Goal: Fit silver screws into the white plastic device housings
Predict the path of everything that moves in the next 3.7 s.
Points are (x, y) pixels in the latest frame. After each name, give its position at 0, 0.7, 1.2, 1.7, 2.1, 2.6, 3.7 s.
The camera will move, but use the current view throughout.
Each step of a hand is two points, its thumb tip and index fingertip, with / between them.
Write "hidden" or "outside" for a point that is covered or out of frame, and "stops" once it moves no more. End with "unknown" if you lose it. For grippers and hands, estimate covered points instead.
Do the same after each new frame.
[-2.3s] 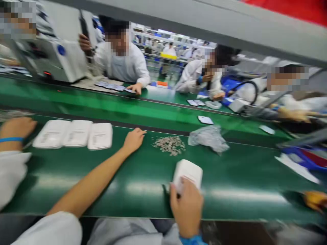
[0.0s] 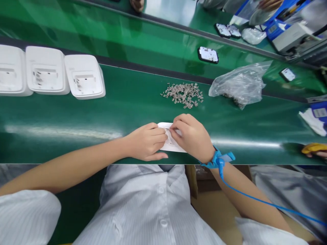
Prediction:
white plastic device housing: (171, 137) (172, 134) (173, 132) (174, 132) (172, 133) (171, 133) (142, 61)
left hand: (167, 158)/(160, 147) (170, 159)/(162, 147) (170, 161)/(161, 149) (170, 163)/(163, 147) (169, 161)/(161, 147) (169, 167)/(164, 147) (159, 101)/(162, 90)
right hand: (171, 127)/(171, 131) (173, 141)/(167, 136) (174, 142)/(167, 138) (173, 140)/(166, 137) (172, 127)/(170, 125) (170, 126)/(169, 127) (178, 93)/(181, 93)

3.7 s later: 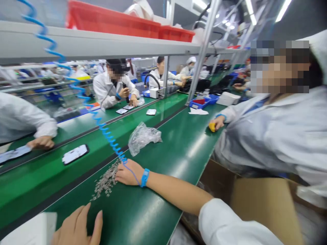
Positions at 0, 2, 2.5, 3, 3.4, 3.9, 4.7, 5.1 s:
left hand: (95, 214)/(91, 202) (110, 188)/(111, 179) (110, 187)/(110, 183) (109, 187)/(110, 185) (111, 193)/(116, 192) (110, 187)/(111, 187) (109, 185)/(109, 187) (111, 190)/(114, 191)

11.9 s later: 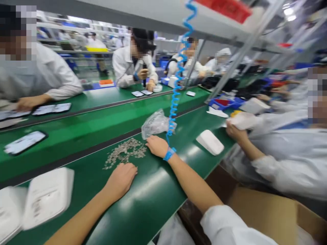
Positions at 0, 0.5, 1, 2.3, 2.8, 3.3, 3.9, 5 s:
white plastic device housing: (210, 142) (210, 142) (210, 142) (210, 142) (210, 142) (210, 142) (183, 157) (168, 181)
right hand: (148, 144)/(150, 144) (147, 144)/(150, 144) (147, 140)/(145, 138) unknown

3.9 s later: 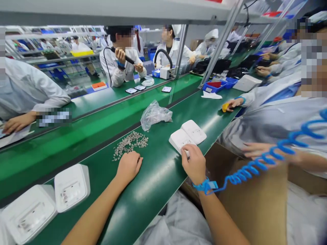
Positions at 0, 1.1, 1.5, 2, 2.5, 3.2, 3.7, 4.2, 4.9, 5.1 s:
white plastic device housing: (181, 142) (170, 165) (172, 164) stops
left hand: (141, 158)/(138, 160) (164, 192)/(156, 176) (165, 195)/(156, 176) (165, 194)/(157, 177) (164, 196)/(157, 177) (167, 195)/(159, 178) (170, 199)/(161, 181) (170, 199)/(162, 180) (165, 194)/(157, 180) (165, 194)/(157, 179)
right hand: (183, 149)/(180, 149) (156, 164)/(157, 166) (156, 163)/(158, 165) (159, 164)/(160, 166) (158, 164)/(159, 166) (162, 177)/(158, 175) (163, 178)/(157, 176) (163, 179)/(156, 176) (158, 155)/(157, 155) (157, 155)/(156, 155)

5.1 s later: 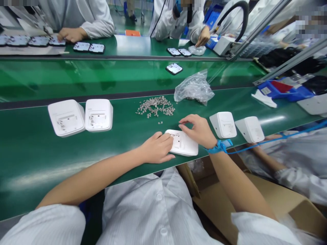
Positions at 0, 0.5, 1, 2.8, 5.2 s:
white plastic device housing: (182, 143) (180, 147) (179, 149) (91, 109) (92, 107)
white plastic device housing: (223, 125) (223, 125) (223, 125) (223, 126) (164, 133)
left hand: (174, 157)/(171, 144) (170, 157)/(170, 144) (172, 160)/(170, 145) (134, 123)/(130, 116) (175, 163)/(167, 150)
right hand: (182, 125)/(180, 124) (172, 136)/(173, 137) (176, 137)/(173, 137) (206, 128)/(215, 120) (162, 110)/(159, 110)

